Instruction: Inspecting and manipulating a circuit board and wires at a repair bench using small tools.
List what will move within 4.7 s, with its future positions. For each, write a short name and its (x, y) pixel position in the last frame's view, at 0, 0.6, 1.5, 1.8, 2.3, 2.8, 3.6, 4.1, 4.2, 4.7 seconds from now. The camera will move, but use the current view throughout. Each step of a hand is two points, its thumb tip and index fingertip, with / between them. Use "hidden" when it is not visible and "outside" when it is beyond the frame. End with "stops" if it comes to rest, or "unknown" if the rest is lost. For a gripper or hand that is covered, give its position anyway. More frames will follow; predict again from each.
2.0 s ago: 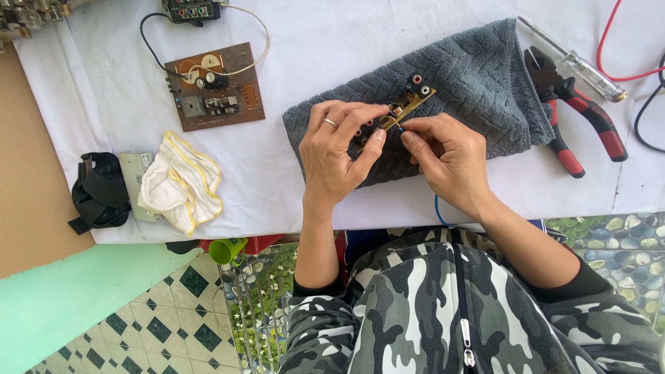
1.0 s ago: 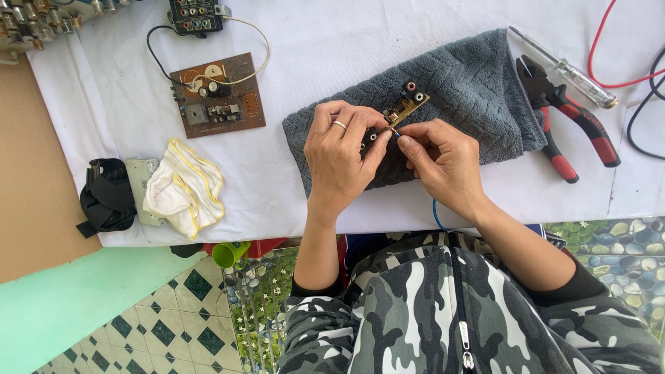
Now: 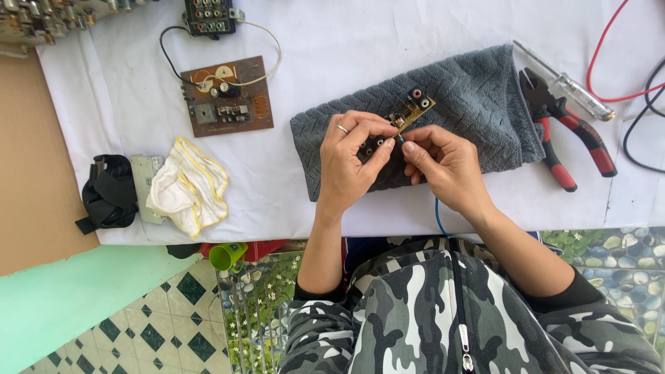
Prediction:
yellow circuit board with RCA jacks: (399, 122) (415, 69) (438, 22) (436, 20) (432, 21) (433, 22) (435, 20) (444, 10) (445, 10) (449, 13)
blue wire: (436, 208) (459, 191) (498, 149) (500, 143) (498, 138) (498, 142) (498, 146) (497, 149) (497, 148) (501, 153)
left hand: (392, 138)/(396, 134) (415, 103)/(410, 102) (429, 58)/(414, 34) (428, 57)/(411, 33) (428, 56)/(410, 35) (426, 59)/(408, 37) (425, 56)/(410, 33) (436, 50)/(417, 30) (443, 54)/(419, 28) (431, 50)/(413, 0)
right hand: (409, 146)/(403, 143) (411, 90)/(419, 103) (440, 37)/(443, 49) (440, 40)/(441, 49) (445, 38)/(442, 48) (440, 47)/(438, 50) (444, 45)/(442, 49) (455, 36)/(452, 44) stops

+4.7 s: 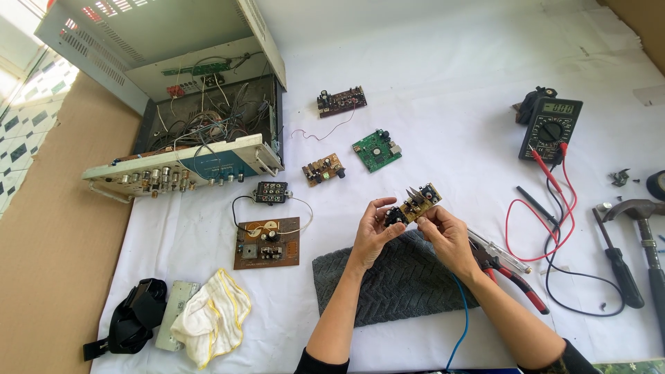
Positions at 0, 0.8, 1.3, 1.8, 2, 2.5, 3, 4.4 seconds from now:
yellow circuit board with RCA jacks: (414, 207) (403, 216) (401, 216) (401, 212) (400, 213) (398, 210) (402, 209) (395, 208)
left hand: (406, 224)/(394, 199) (388, 211)/(396, 209) (392, 218)/(393, 201) (393, 227)/(390, 200) (390, 224)/(387, 202) (378, 216)/(377, 198) (375, 213)/(377, 196) (377, 215)/(374, 202)
right hand: (421, 218)/(418, 224) (416, 222)/(415, 228) (410, 221)/(411, 226) (412, 222)/(412, 226) (410, 224)/(409, 226) stops

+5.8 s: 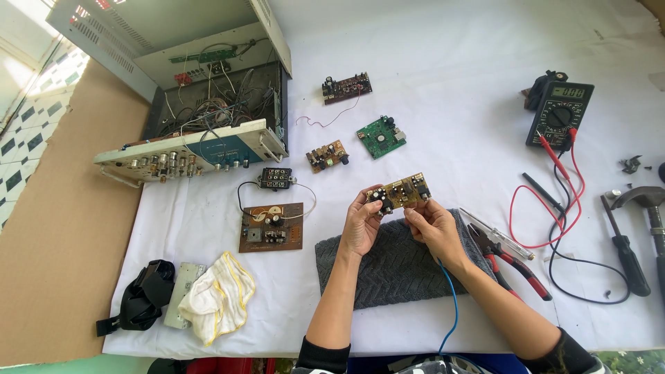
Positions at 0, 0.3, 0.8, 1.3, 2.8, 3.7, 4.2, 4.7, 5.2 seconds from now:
yellow circuit board with RCA jacks: (398, 194) (400, 194) (399, 199) (403, 197) (388, 223) (392, 214) (405, 206) (397, 224) (402, 238)
blue wire: (452, 286) (452, 284) (459, 289) (452, 278) (385, 306) (380, 303) (389, 301) (383, 314) (380, 315)
left hand: (381, 203)/(380, 187) (390, 205)/(380, 188) (399, 207)/(383, 192) (424, 240)/(401, 206) (389, 249)/(388, 231) (392, 224)/(393, 219) (395, 215)/(400, 214) (389, 235)/(391, 236) (393, 238)/(394, 243)
right hand: (407, 210)/(405, 207) (409, 210)/(411, 206) (411, 210)/(411, 212) (414, 211)/(411, 211) (398, 229)/(393, 228) (398, 227)/(392, 210) (409, 221)/(399, 209) (399, 237)/(396, 231) (403, 237)/(400, 237)

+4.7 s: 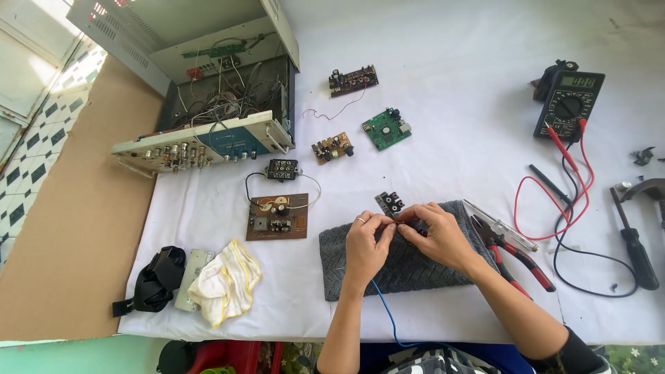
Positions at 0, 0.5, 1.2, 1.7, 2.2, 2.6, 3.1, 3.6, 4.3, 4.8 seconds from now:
yellow circuit board with RCA jacks: (399, 214) (404, 227) (403, 232) (405, 232) (408, 226) (412, 227) (406, 225) (423, 212) (410, 239) (410, 239)
blue wire: (383, 301) (381, 302) (378, 304) (379, 307) (385, 302) (387, 299) (387, 304) (377, 299) (381, 320) (380, 359)
left hand: (391, 224)/(393, 226) (395, 227)/(396, 233) (395, 235)/(395, 237) (400, 235)/(399, 238) (400, 226)/(399, 231) (404, 227)/(405, 227) (393, 226)/(395, 228) (377, 231)/(383, 235) (405, 259)/(407, 257) (416, 314)/(415, 315)
right hand: (401, 227)/(398, 221) (404, 227)/(402, 227) (401, 237)/(398, 234) (406, 232)/(405, 234) (411, 231)/(407, 224) (416, 224)/(414, 223) (402, 254)/(406, 218) (427, 227)/(419, 208) (418, 258)/(411, 257) (431, 312)/(427, 321)

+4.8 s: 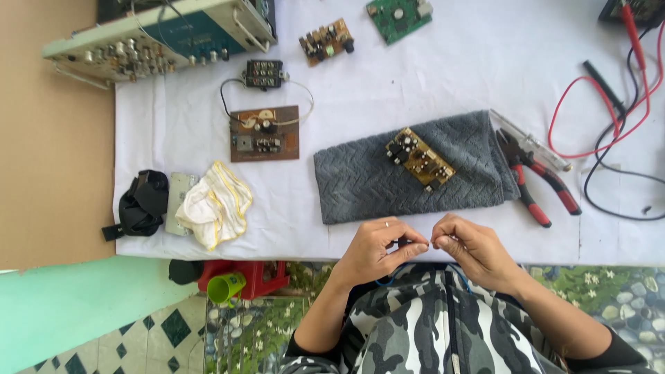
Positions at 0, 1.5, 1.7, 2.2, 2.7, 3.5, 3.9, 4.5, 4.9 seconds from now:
yellow circuit board with RCA jacks: (420, 159) (420, 159) (420, 159) (420, 159) (428, 154) (429, 101) (422, 112) stops
blue wire: (384, 284) (388, 251) (393, 265) (390, 271) (373, 209) (361, 193) stops
left hand: (428, 242)/(426, 242) (404, 203)/(407, 201) (432, 220)/(432, 217) (426, 223)/(430, 223) (376, 122)/(378, 128) (368, 128)/(377, 116) (368, 129)/(377, 118) (367, 130)/(376, 118) (358, 120)/(364, 113)
right hand: (442, 236)/(436, 244) (444, 200)/(442, 157) (442, 220)/(433, 215) (446, 224)/(440, 221) (447, 176)/(452, 141) (465, 115)/(477, 81) (456, 127)/(464, 93) (457, 134)/(466, 99) (457, 130)/(466, 99)

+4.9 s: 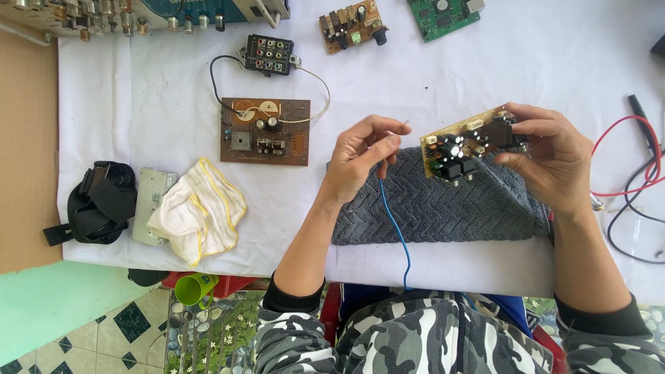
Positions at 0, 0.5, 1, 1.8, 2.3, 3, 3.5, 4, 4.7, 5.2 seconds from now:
yellow circuit board with RCA jacks: (470, 143) (467, 138) (466, 136) (458, 142) (458, 141) (452, 145) stops
left hand: (396, 141)/(404, 133) (402, 148)/(409, 139) (404, 149)/(408, 144) (409, 150)/(410, 148) (410, 149)/(410, 147) (409, 153)/(409, 147) (405, 152)/(406, 122) (405, 147)/(413, 143) (402, 153)/(399, 136) (399, 155)/(396, 140)
right hand: (500, 162)/(518, 129) (492, 154)/(512, 129) (490, 153)/(507, 126) (484, 159)/(496, 130) (483, 160)/(495, 130) (477, 165)/(485, 140) (476, 164)/(480, 140) (475, 164)/(478, 144) (473, 159)/(481, 145) (474, 161)/(486, 138)

